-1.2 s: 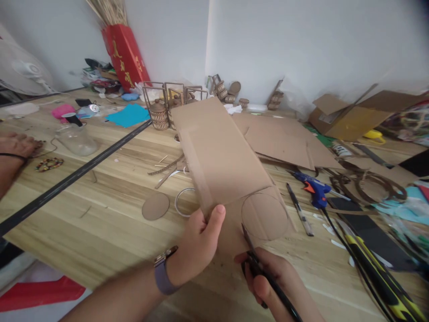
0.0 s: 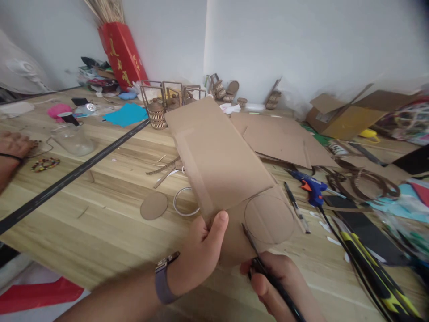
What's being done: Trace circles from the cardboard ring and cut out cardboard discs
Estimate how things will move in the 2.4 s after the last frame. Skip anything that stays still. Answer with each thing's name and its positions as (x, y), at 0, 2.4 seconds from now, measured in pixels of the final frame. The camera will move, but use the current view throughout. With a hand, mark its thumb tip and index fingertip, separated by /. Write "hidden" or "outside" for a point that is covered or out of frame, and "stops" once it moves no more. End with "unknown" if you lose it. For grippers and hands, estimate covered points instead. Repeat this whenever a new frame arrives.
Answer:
large cardboard sheet: (220, 170) (201, 166)
black scissors: (260, 265) (275, 277)
left hand: (223, 209)/(228, 222) (238, 225)/(226, 249)
right hand: (254, 281)/(241, 285) (267, 271)/(244, 270)

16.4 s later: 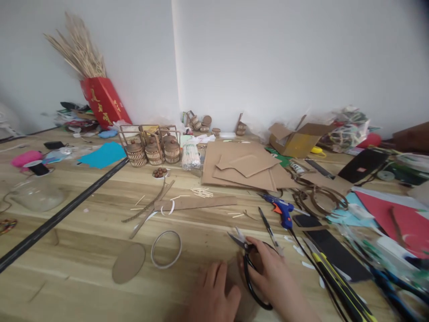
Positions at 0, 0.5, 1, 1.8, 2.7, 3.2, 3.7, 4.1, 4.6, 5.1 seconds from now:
small cardboard piece with traced circle: (240, 291) (238, 290) (235, 288) (215, 257) (246, 306) (234, 290) (212, 272) (218, 281) (220, 284) (222, 284)
black scissors: (249, 256) (250, 263) (248, 268) (250, 258) (263, 274) (263, 274) (251, 267) (252, 287) stops
black smartphone: (337, 253) (337, 253) (337, 253) (337, 253) (337, 253) (337, 253) (337, 253) (337, 253) (359, 250) (385, 246)
left hand: (231, 307)/(232, 289) (228, 315)/(228, 274) (229, 316)/(229, 272) (205, 254)/(207, 236) (238, 297)/(238, 267) (253, 310)/(249, 282) (225, 279)/(228, 272) (229, 287)/(231, 288) (231, 289)/(229, 278) (232, 290)/(229, 279)
right hand: (249, 261)/(243, 240) (249, 272)/(239, 254) (247, 277)/(238, 258) (251, 267)/(242, 242) (274, 320)/(260, 296) (246, 297)/(262, 298) (262, 276)/(260, 265) (290, 247)/(294, 246) unknown

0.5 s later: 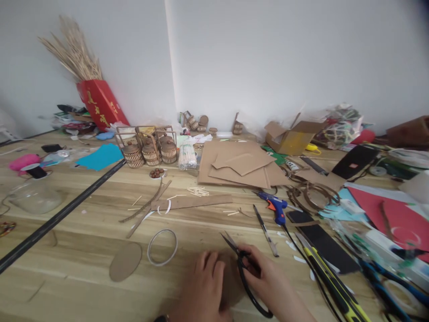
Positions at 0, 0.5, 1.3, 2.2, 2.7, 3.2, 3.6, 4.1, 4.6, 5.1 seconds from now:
small cardboard piece with traced circle: (232, 284) (229, 283) (209, 253) (237, 299) (225, 283) (205, 267) (211, 276) (213, 279) stops
black scissors: (243, 259) (240, 263) (244, 254) (254, 268) (254, 268) (244, 262) (244, 281) stops
black smartphone: (330, 247) (330, 247) (330, 247) (330, 247) (330, 247) (330, 247) (330, 247) (348, 243) (371, 238) (357, 238)
left hand: (222, 308)/(223, 270) (223, 310)/(224, 268) (200, 251)/(202, 234) (230, 290)/(230, 262) (241, 300)/(240, 275) (216, 273)/(221, 267) (220, 281)/(223, 282) (223, 283)/(222, 273) (223, 283)/(222, 273) (220, 281)/(216, 282)
right hand: (243, 267)/(233, 251) (240, 272)/(232, 254) (245, 262)/(237, 239) (262, 310)/(251, 289) (236, 289)/(252, 290) (255, 270)/(253, 260) (282, 242)/(286, 241) unknown

